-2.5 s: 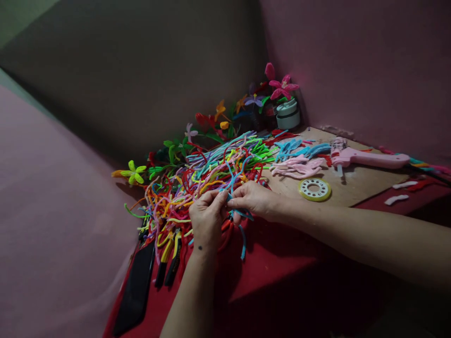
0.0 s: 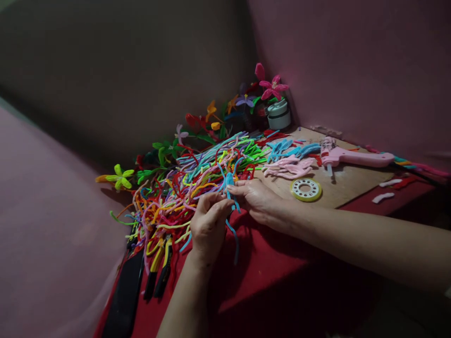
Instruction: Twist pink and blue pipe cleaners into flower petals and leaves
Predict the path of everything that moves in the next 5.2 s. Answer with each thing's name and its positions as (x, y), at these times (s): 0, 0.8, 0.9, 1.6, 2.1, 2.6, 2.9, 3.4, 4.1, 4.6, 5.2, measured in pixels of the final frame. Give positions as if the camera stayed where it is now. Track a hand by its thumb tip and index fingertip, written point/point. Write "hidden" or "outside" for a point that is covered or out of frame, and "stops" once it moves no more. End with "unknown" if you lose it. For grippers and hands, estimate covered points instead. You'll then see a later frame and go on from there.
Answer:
light blue pipe cleaner petal: (230, 185) (220, 196) (219, 197) (219, 192) (218, 196) (222, 196) (222, 194) (226, 194) stops
left hand: (230, 206)/(235, 203) (224, 209)/(229, 207) (224, 209)/(228, 207) (222, 205)/(216, 200) (226, 206)/(223, 207) (234, 208)/(221, 199) (232, 207)/(224, 197) (231, 208)/(223, 199) (230, 204)/(230, 216) (229, 205)/(229, 208) (233, 206)/(231, 211)
right hand: (224, 189)/(231, 190) (229, 203)/(224, 208) (227, 203)/(219, 209) (222, 200)/(216, 200) (218, 204)/(218, 207) (219, 202)/(226, 207) (218, 200)/(228, 206) (222, 202)/(228, 201) (222, 188)/(227, 194) (222, 185)/(228, 195) (220, 189)/(231, 195)

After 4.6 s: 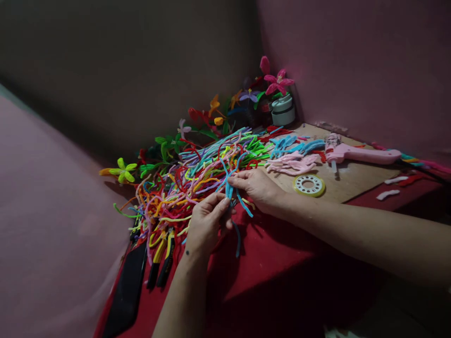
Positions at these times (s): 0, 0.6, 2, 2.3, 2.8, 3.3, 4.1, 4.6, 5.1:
light blue pipe cleaner petal: (230, 188) (230, 187) (221, 186) (219, 186) (219, 186) (218, 186) (218, 189) (225, 193) (229, 193)
left hand: (231, 199)/(231, 202) (235, 200)/(233, 204) (227, 198)/(228, 201) (225, 198)/(226, 201) (223, 200)/(225, 200) (221, 200)/(222, 200) (221, 195)/(216, 190) (230, 202)/(230, 205) (226, 204)/(223, 210)
right hand: (224, 179)/(230, 189) (222, 182)/(233, 189) (221, 186)/(227, 185) (225, 187)/(228, 189) (229, 190)/(227, 193) (221, 191)/(228, 197) (221, 190)/(230, 194) (220, 194)/(229, 193) (222, 187)/(230, 190)

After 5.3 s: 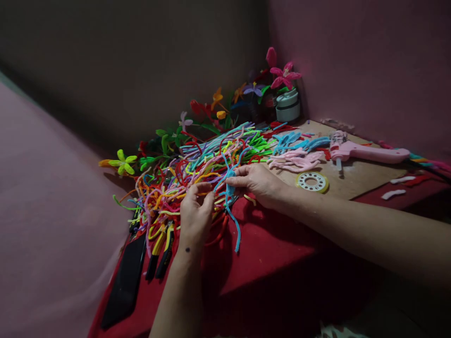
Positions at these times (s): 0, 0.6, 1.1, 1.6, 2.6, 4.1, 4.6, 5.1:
light blue pipe cleaner petal: (230, 185) (232, 186) (233, 186) (229, 186) (224, 184) (222, 202) (225, 184) (228, 185)
left hand: (218, 192)/(214, 189) (235, 197)/(231, 204) (238, 199)/(231, 206) (234, 196)/(229, 197) (231, 193)/(228, 204) (220, 191)/(220, 198) (231, 198)/(231, 192) (229, 203)/(232, 194)
right hand: (223, 180)/(232, 185) (226, 179)/(237, 183) (227, 177)/(240, 182) (225, 180)/(233, 183) (224, 171)/(227, 190) (223, 208)/(235, 212) (219, 191)/(228, 196) (228, 193)/(236, 199)

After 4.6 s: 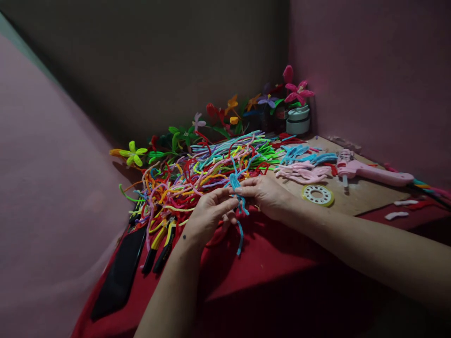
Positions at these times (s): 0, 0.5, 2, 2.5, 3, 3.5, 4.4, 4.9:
light blue pipe cleaner petal: (235, 186) (237, 187) (229, 196) (236, 189) (232, 190) (235, 180) (244, 171) (241, 178)
left hand: (241, 200)/(240, 194) (236, 205)/(239, 197) (235, 198)/(233, 205) (236, 203)/(232, 212) (231, 190)/(232, 191) (218, 183)/(218, 183) (243, 193)/(245, 200) (249, 197)/(242, 210)
right hand: (231, 191)/(237, 198) (236, 195)/(244, 202) (235, 212)/(241, 212) (237, 200)/(242, 205) (233, 204)/(239, 210) (233, 191)/(240, 198) (242, 177)/(247, 186) (238, 186)/(242, 192)

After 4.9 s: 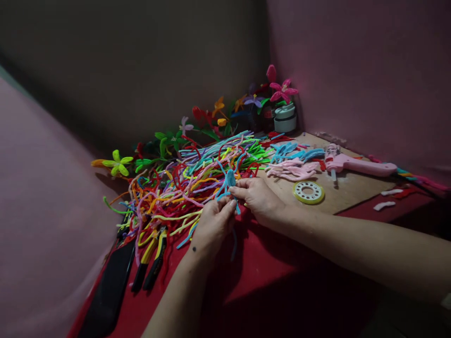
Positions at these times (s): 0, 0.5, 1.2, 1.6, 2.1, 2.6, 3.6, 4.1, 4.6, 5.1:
light blue pipe cleaner petal: (230, 181) (220, 192) (222, 208) (223, 209) (220, 202) (224, 192) (225, 188) (224, 190) (229, 181) (230, 180)
scissors with red and yellow handles: (211, 234) (211, 234) (211, 234) (211, 234) (211, 234) (211, 234) (211, 234) (214, 233) (193, 243) (199, 233)
left hand: (239, 201)/(233, 214) (221, 197)/(221, 194) (221, 198)/(219, 198) (222, 197)/(221, 200) (224, 198)/(224, 204) (226, 197)/(226, 197) (201, 192)/(203, 192) (203, 233)/(210, 228) (180, 253)/(178, 257) (190, 244)/(198, 241)
right hand: (228, 189)/(232, 195) (223, 207)/(233, 211) (223, 208)/(227, 214) (222, 208)/(227, 210) (223, 209)/(230, 212) (226, 203)/(235, 208) (231, 201)/(233, 205) (221, 200)/(227, 195) (230, 192)/(232, 189) (228, 190)/(233, 190)

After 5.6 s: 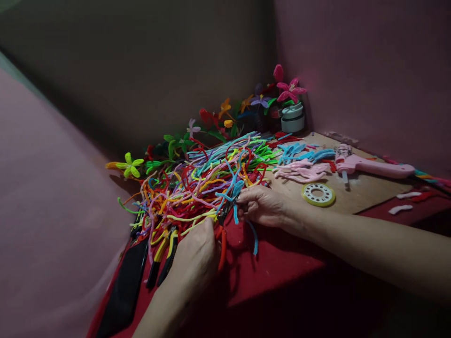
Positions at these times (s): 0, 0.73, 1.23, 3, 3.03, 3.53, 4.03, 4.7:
light blue pipe cleaner petal: (237, 191) (229, 198) (225, 203) hidden hidden (284, 152) (283, 157) (283, 157)
scissors with red and yellow handles: (221, 230) (203, 241) stops
left hand: (211, 237)/(216, 234) (196, 250)/(199, 247) (223, 210)/(223, 203) (282, 147)/(280, 152) (281, 146)/(279, 152) (274, 152)/(287, 153) (243, 170)/(240, 169) (239, 201)/(238, 209)
right hand: (238, 203)/(243, 201) (229, 209)/(233, 208) (230, 216)/(232, 216) unknown

